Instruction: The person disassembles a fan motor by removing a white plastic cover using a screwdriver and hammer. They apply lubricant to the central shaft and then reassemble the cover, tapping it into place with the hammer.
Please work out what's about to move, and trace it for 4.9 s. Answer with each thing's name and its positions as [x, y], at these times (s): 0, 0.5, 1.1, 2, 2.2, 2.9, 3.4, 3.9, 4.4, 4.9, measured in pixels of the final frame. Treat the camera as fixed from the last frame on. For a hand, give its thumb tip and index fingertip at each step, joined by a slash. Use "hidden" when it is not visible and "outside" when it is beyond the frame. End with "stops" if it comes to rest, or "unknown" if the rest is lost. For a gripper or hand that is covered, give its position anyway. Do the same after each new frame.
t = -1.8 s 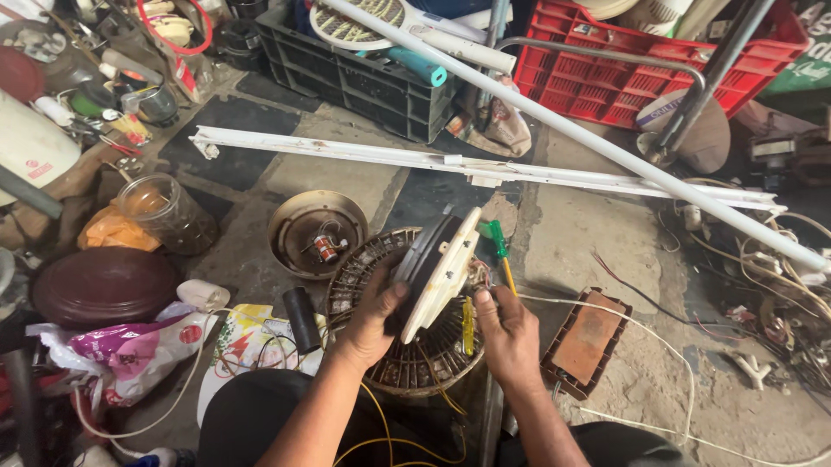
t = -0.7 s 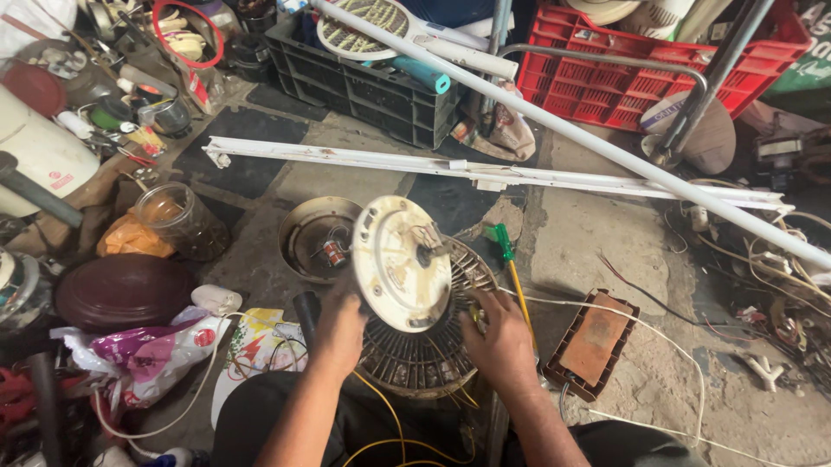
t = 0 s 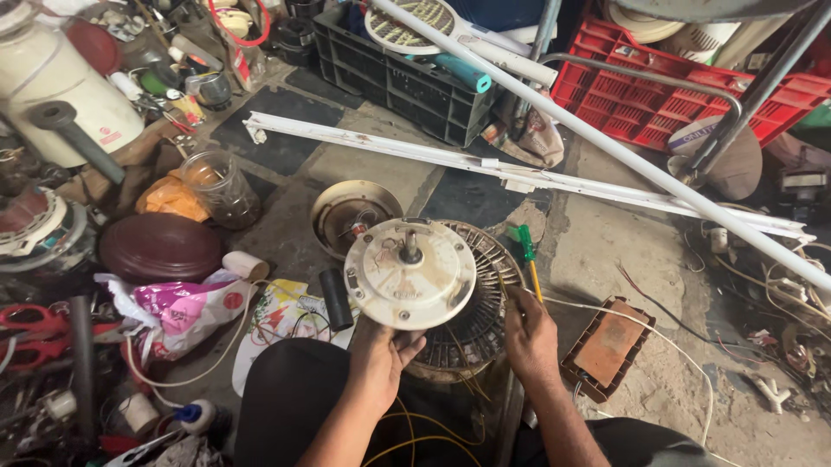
small yellow screwdriver: [506, 296] [505, 309] [454, 292] [454, 290] [453, 286] [439, 269] [453, 321] [433, 295] [453, 301] [453, 302]
left hand: [391, 309]/[392, 294] [390, 329]/[369, 296] [423, 292]/[386, 226] [428, 284]/[382, 227] [420, 252]/[416, 229] [418, 254]/[421, 242] [425, 262]/[421, 247] [417, 256]/[418, 246] [438, 257]/[434, 243] [362, 263]/[368, 255]
right hand: [513, 305]/[513, 288] [499, 314]/[503, 292] [446, 297]/[447, 274] [451, 297]/[451, 278] [451, 294]/[448, 275] [442, 281]/[433, 269] [461, 336]/[464, 315] [435, 312]/[430, 293] [451, 315]/[454, 295] [454, 317]/[454, 296]

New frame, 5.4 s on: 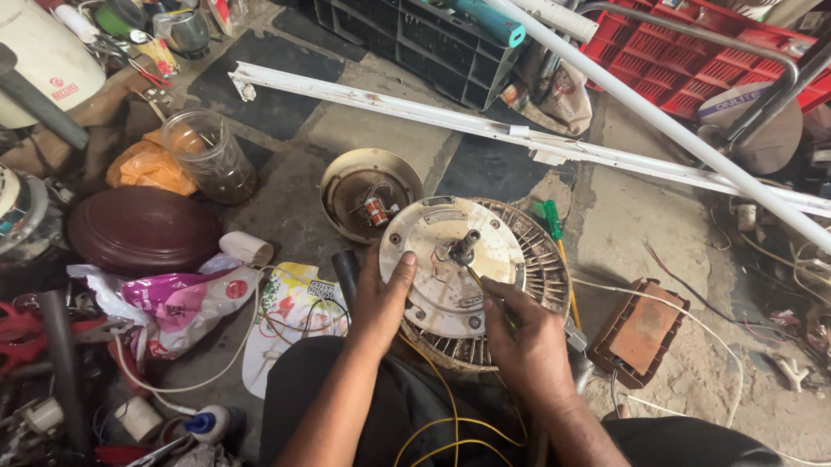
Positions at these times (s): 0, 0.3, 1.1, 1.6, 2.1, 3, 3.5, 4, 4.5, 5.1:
small yellow screwdriver: [491, 296] [496, 295] [494, 292] [502, 301] [484, 284] [487, 291] [508, 265] [490, 309] [467, 239] [499, 312]
left hand: [408, 256]/[402, 236] [416, 262]/[403, 238] [417, 266]/[401, 241] [425, 267]/[408, 242] [424, 265]/[410, 241] [422, 266]/[407, 240] [417, 270]/[402, 243] [408, 273]/[396, 248] [405, 272]/[396, 252] [369, 224]/[359, 218]
right hand: [488, 307]/[487, 285] [492, 305]/[490, 284] [486, 298]/[482, 276] [503, 315]/[504, 291] [484, 293]/[482, 271] [487, 305]/[490, 285] [498, 269]/[505, 250] [484, 313]/[488, 285] [476, 271]/[474, 241] [491, 323]/[494, 292]

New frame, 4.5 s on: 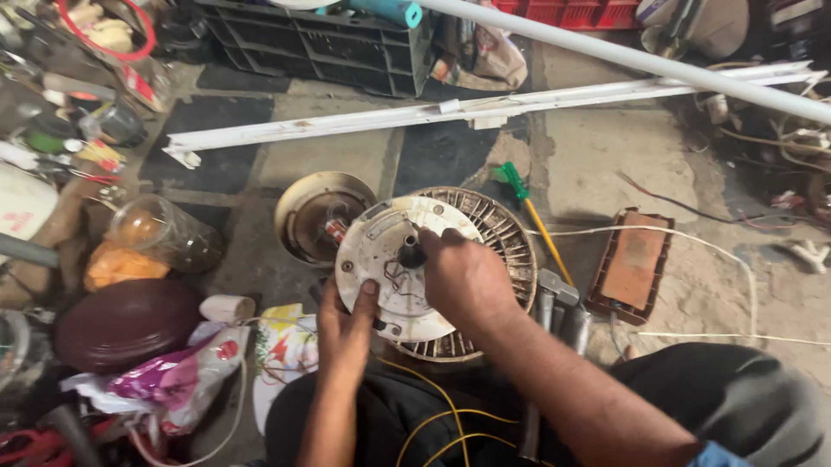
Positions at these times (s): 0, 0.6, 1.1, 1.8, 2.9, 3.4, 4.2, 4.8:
small yellow screwdriver: [418, 233] [468, 294] [426, 273] [456, 307] [420, 220] [455, 306] [424, 283] [435, 281]
left hand: [373, 283]/[364, 265] [326, 248]/[322, 243] [347, 285]/[352, 276] [339, 258]/[337, 251] [346, 275]/[349, 265] [339, 233]/[344, 230] [340, 274]/[351, 264] [346, 272]/[353, 263]
right hand: [435, 261]/[426, 232] [462, 308]/[457, 277] [437, 301]/[433, 273] [449, 318]/[452, 290] [434, 242]/[423, 220] [455, 321]/[452, 286] [435, 318]/[430, 279] [442, 316]/[439, 277]

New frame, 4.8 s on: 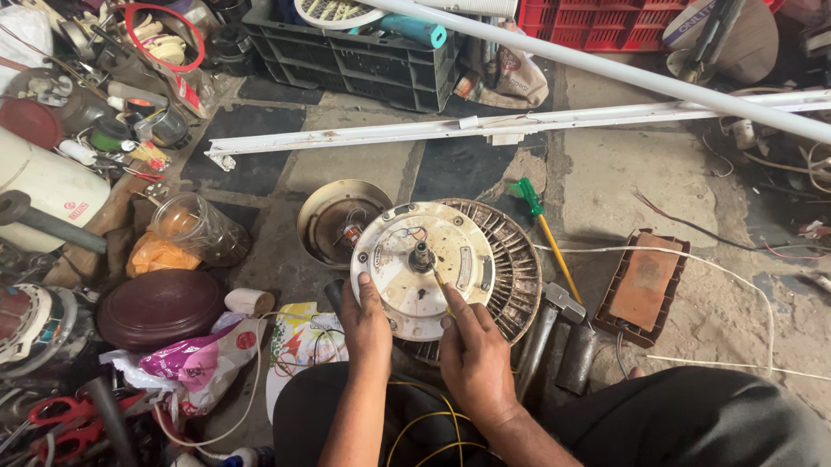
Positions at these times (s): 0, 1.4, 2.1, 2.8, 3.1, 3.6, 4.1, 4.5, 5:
small yellow screwdriver: [444, 289] [453, 289] [466, 284] [437, 275] [428, 237] [458, 294] [455, 300] [434, 247] [489, 299]
left hand: [362, 275]/[369, 268] [373, 281]/[375, 267] [369, 262]/[370, 253] [361, 278]/[363, 273] [364, 278]/[363, 273] [356, 251]/[358, 246] [355, 259]/[368, 256] [360, 247]/[369, 246] [355, 225]/[355, 229]
right hand: [448, 323]/[448, 286] [451, 303]/[451, 274] [461, 299]/[458, 265] [448, 305]/[444, 276] [443, 259]/[432, 236] [457, 305]/[455, 279] [452, 307]/[448, 279] [445, 269]/[429, 248] [488, 311]/[484, 286]

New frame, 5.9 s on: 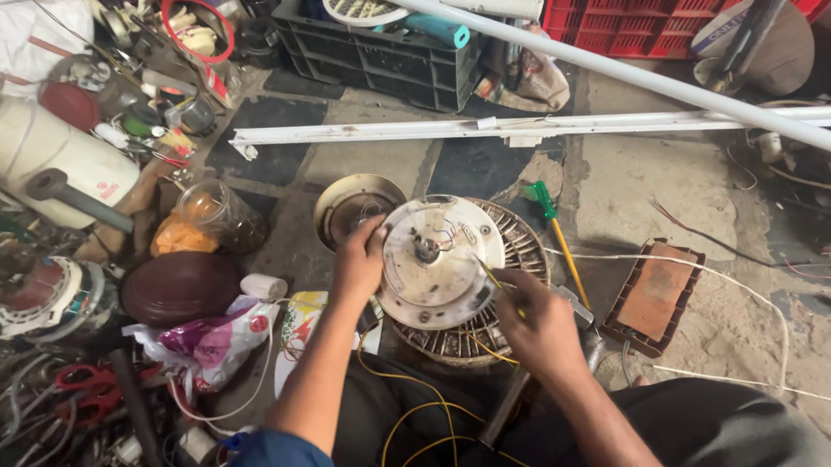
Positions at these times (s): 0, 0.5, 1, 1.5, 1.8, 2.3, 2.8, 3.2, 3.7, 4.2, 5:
white round fan motor: [439, 261] [438, 261] [430, 260] [423, 259] [433, 260] [455, 257] [460, 254] [461, 252] [452, 251] [435, 243] [442, 251]
small yellow screwdriver: [501, 288] [526, 281] [526, 280] [444, 280] [468, 255] [485, 277] [502, 299] [557, 319] [627, 343] [574, 337] [554, 345]
left hand: [381, 230]/[378, 213] [430, 263]/[420, 240] [418, 210]/[421, 224] [352, 270]/[353, 268] [369, 272]/[374, 265] [394, 272]/[383, 254] [427, 309]/[409, 307] [403, 266]/[381, 252] [454, 249]/[433, 236] [437, 231]/[419, 220] [420, 254]/[407, 236]
right hand: [497, 293]/[497, 269] [521, 288]/[526, 262] [519, 285]/[524, 259] [457, 305]/[450, 274] [469, 281]/[462, 255] [479, 341]/[462, 315] [500, 322]/[496, 296] [469, 335]/[459, 312] [621, 363]/[622, 328] [569, 355]/[573, 322] [546, 349]/[546, 319]

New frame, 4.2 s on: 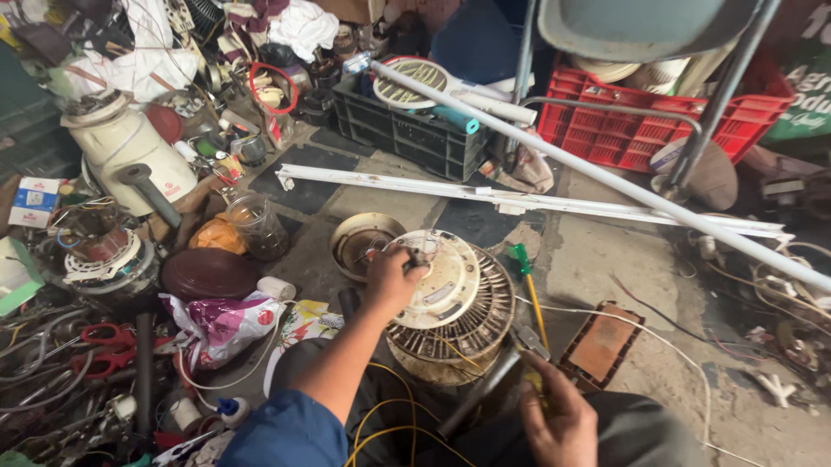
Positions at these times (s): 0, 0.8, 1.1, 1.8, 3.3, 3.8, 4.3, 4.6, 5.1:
white round fan motor: [428, 278] [433, 284] [440, 286] [452, 287] [446, 284] [446, 284] [446, 284] [472, 288] [468, 287]
small yellow screwdriver: [531, 370] [515, 378] [471, 320] [485, 324] hidden hidden hidden hidden hidden
white lubricant bottle with blue nozzle: [232, 410] [232, 410] [232, 410] [232, 410] hidden [215, 396] [494, 309] [513, 291] [495, 286]
left hand: [432, 266]/[419, 256] [415, 282]/[408, 266] [407, 280]/[396, 279] [425, 284]/[426, 287] [238, 370]/[197, 358] [239, 385]/[213, 382] [420, 270]/[416, 241] [418, 263]/[422, 274] [424, 272]/[420, 273]
right hand: [526, 386]/[531, 357] [508, 380]/[511, 354] [472, 328]/[472, 307] [481, 326]/[482, 306] [478, 449]/[483, 441] [495, 436]/[500, 423] [489, 319]/[506, 303] [498, 298]/[526, 274] [480, 294]/[504, 267]

